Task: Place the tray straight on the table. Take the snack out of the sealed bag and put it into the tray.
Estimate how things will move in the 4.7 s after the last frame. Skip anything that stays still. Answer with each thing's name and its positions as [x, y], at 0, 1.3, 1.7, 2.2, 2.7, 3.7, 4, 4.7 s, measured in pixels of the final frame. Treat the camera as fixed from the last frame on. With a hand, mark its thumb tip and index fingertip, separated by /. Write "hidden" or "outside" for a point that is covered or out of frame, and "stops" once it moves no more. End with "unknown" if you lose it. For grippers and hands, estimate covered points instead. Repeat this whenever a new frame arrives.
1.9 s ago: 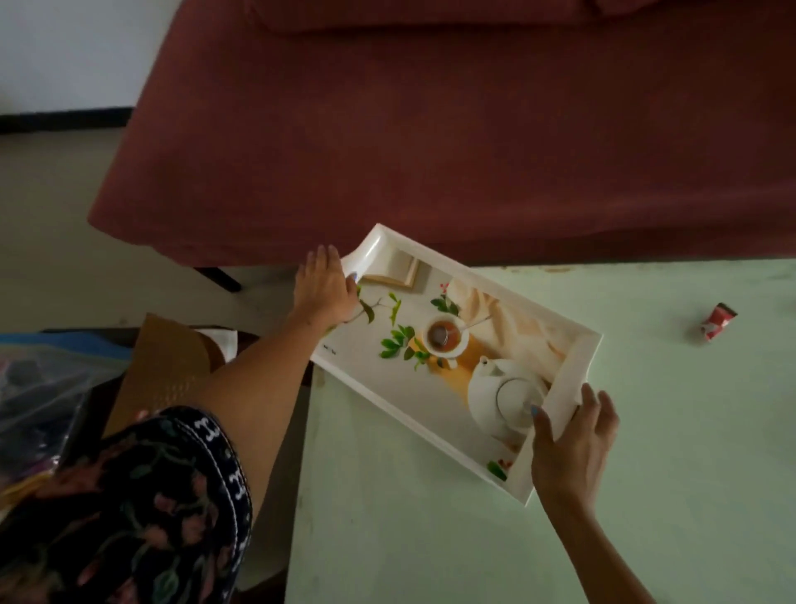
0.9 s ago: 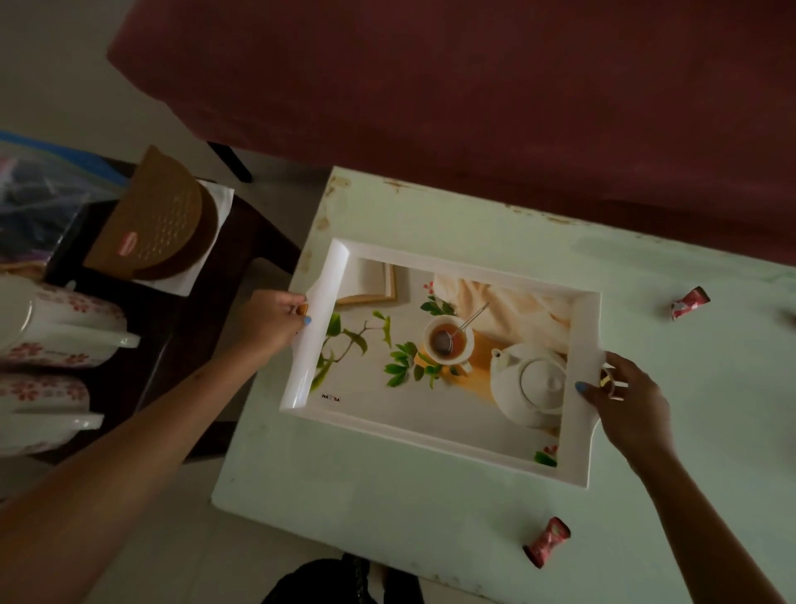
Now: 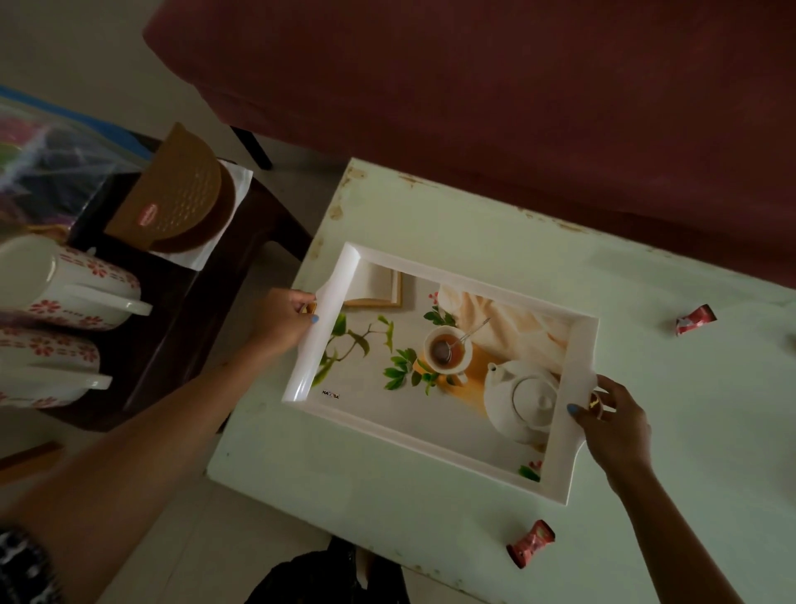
clear zip bag with blue seal: [56, 168] [51, 222] [17, 201] outside [304, 441] [417, 489] [419, 514] [460, 507]
pink and green snack packet: hidden outside outside hidden hidden hidden hidden [505, 581]
black and orange snack packet: [62, 181] [71, 189] [18, 165] outside hidden hidden hidden hidden
pink and green snack packet: hidden [14, 267] outside outside hidden hidden hidden hidden
left hand: [315, 317]/[310, 292] outside outside outside outside/[4, 286] [404, 433]/[403, 407] [471, 491]/[441, 479] [463, 479]/[420, 447]
right hand: [570, 407]/[594, 378] [46, 128]/[103, 109] outside unknown

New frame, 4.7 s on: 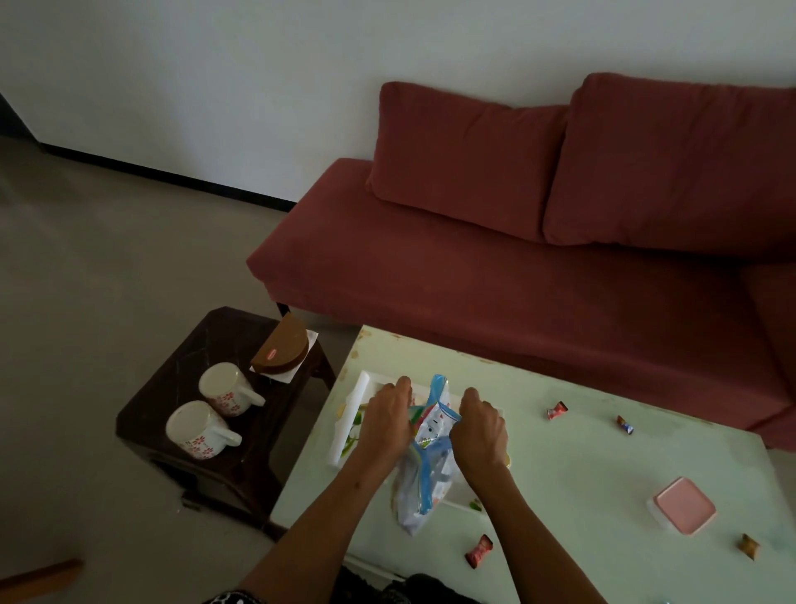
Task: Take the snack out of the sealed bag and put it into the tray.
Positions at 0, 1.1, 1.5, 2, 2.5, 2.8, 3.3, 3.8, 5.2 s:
clear zip bag with blue seal: [425, 461] [444, 448] [436, 444] [447, 423] [419, 417] [422, 418] [452, 419] [470, 438] [430, 414]
pink and green snack packet: [429, 423] [432, 414] [427, 418] [516, 342] [502, 388] [502, 401] [496, 394] stops
black and orange snack packet: hidden hidden hidden [444, 408] [414, 395] [422, 402] [448, 403] [451, 441] [487, 459]
pink and green snack packet: hidden [415, 492] [403, 488] [430, 466] hidden hidden hidden hidden [415, 460]
green soya sticks packet: hidden hidden hidden [409, 395] [385, 407] [385, 410] [413, 411] [431, 416] [393, 404]
left hand: [420, 408]/[409, 402] [415, 409]/[422, 383] [407, 409]/[410, 381] [398, 394]/[401, 374] [380, 406]/[391, 383] [369, 413]/[375, 393] [401, 414]/[407, 388] [421, 417]/[428, 387] [376, 404]/[383, 384]
right hand: [460, 423]/[460, 415] [416, 422]/[443, 442] [437, 408]/[437, 429] [555, 330]/[555, 340] [528, 402]/[531, 404] [512, 420]/[507, 417] [529, 407]/[528, 402] [459, 448]/[465, 450] [516, 471]/[501, 462]

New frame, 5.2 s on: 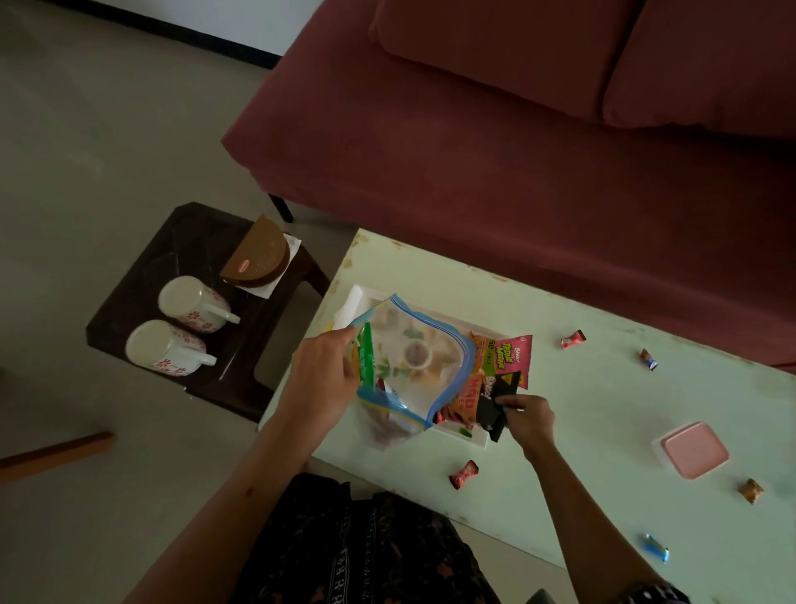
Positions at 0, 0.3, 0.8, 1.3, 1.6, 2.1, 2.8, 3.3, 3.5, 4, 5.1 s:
clear zip bag with blue seal: [410, 370] [412, 372] [407, 382] [440, 419] [440, 431] [415, 395] [402, 377] [406, 383] [412, 397] [419, 417] [352, 367]
black and orange snack packet: [481, 402] [490, 408] [498, 413] [507, 412] stops
pink and green snack packet: [388, 421] [389, 423] [379, 433] [411, 419] [424, 413] [438, 372] [468, 343] stops
green soya sticks packet: [364, 356] [367, 360] [365, 366] [407, 380] [406, 388] [388, 376] [376, 374] [380, 379] [392, 382] [406, 384] [451, 385]
left hand: [342, 357]/[354, 329] [345, 360]/[356, 327] [354, 366]/[359, 330] [385, 384]/[402, 349] [387, 393]/[402, 359] [372, 374]/[375, 343] [337, 357]/[342, 323] [348, 362]/[353, 326] [359, 368]/[366, 331] [355, 389]/[364, 350] [279, 360]/[283, 322]
right hand: [514, 414]/[499, 402] [522, 420]/[507, 410] [533, 391]/[533, 385] [422, 420]/[428, 437] [416, 425]/[425, 440] [462, 356]/[462, 364] [485, 346]/[490, 345] [506, 305]/[501, 297] [403, 384]/[398, 382] [398, 394]/[419, 390] [472, 394]/[464, 389]

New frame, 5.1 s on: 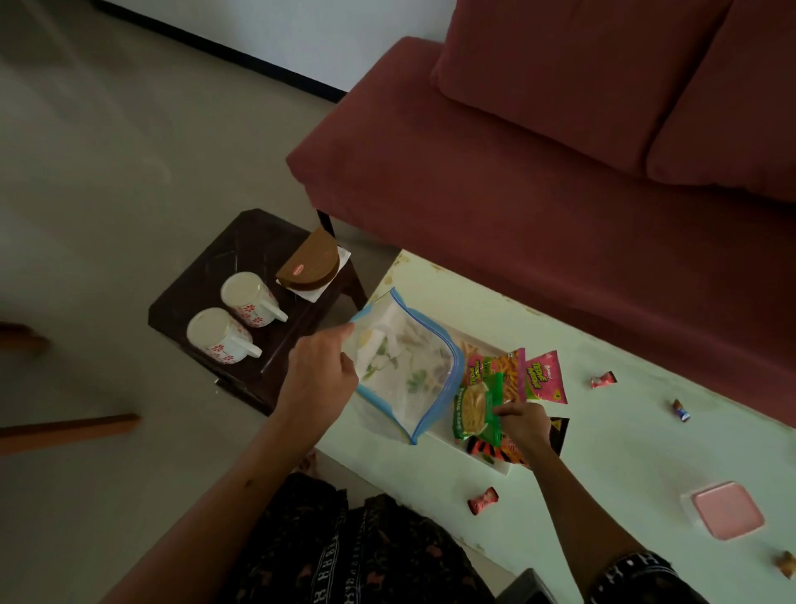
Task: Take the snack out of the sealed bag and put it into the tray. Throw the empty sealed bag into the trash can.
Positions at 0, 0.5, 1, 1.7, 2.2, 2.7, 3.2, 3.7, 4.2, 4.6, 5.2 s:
clear zip bag with blue seal: [404, 367] [432, 376] [468, 397] [415, 510] outside outside outside outside outside stops
left hand: [340, 352]/[346, 318] [365, 349]/[377, 320] [428, 387]/[429, 399] [396, 519]/[391, 490] outside outside outside outside outside outside outside
right hand: [502, 417]/[494, 412] [507, 406]/[500, 418] [469, 397]/[455, 400] [417, 552]/[417, 518] outside outside outside outside outside outside outside

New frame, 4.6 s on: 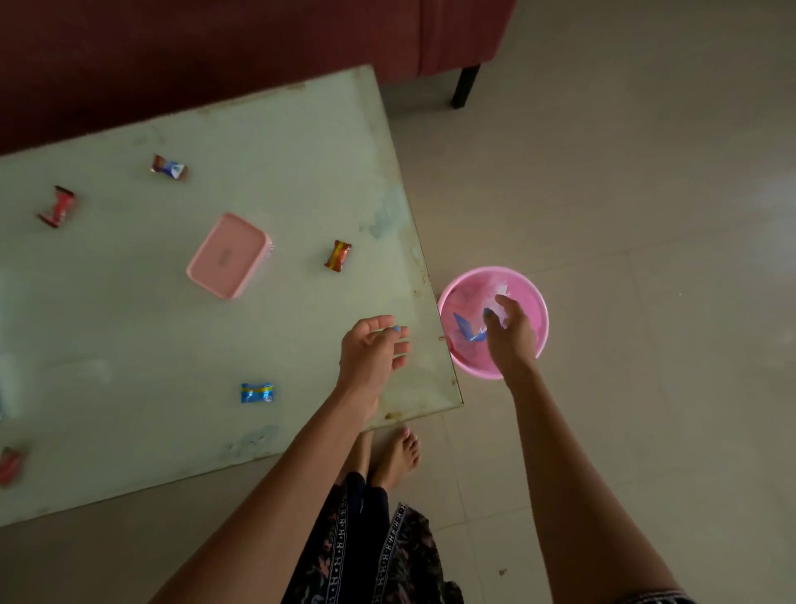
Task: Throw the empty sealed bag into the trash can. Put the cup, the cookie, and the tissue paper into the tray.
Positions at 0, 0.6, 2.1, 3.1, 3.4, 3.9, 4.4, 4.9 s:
left hand: [397, 330]/[395, 322] outside outside outside outside outside outside outside
right hand: [490, 310]/[497, 295] outside/[44, 271] outside outside outside outside outside outside

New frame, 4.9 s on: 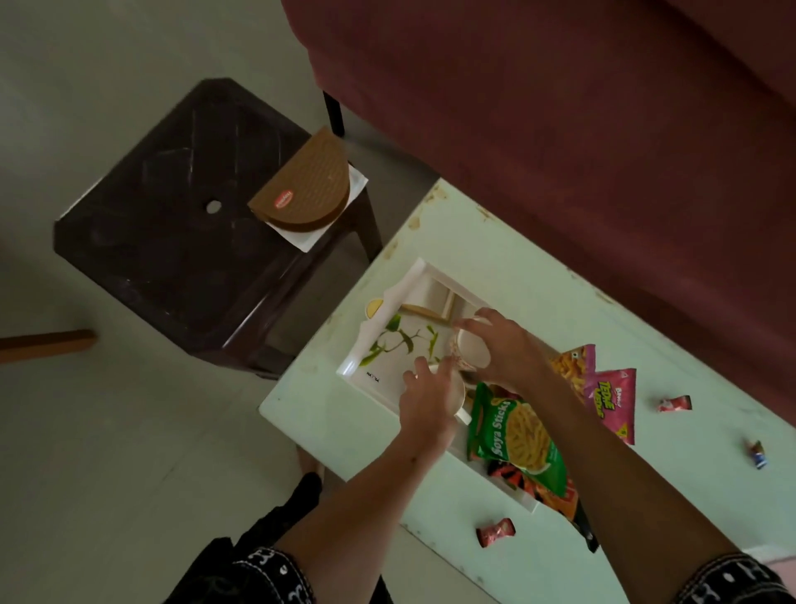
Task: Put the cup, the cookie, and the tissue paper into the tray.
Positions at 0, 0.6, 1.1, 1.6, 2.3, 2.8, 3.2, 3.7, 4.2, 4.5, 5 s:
brown semicircular cookie-like holder: [303, 184] [303, 184] [303, 184] [303, 181] [287, 187] [390, 308] [414, 330] [412, 334] [406, 318] [397, 327] [397, 327]
left hand: [449, 414]/[447, 355] [459, 422]/[436, 344] [286, 325]/[263, 288] [230, 246]/[226, 228] [258, 221]/[258, 202] [374, 330]/[378, 327] [399, 343]/[402, 343] [390, 350]/[391, 348] [326, 284]/[333, 275] [284, 191]/[270, 176] [287, 221]/[275, 211]
right hand: [467, 376]/[456, 321] [471, 375]/[462, 311] [335, 293]/[373, 249] [296, 195]/[307, 208] [258, 172]/[267, 183] [398, 333]/[400, 327] [402, 358]/[410, 354] [403, 361]/[412, 356] [366, 294]/[390, 286] [306, 232]/[334, 235] [303, 233]/[322, 242]

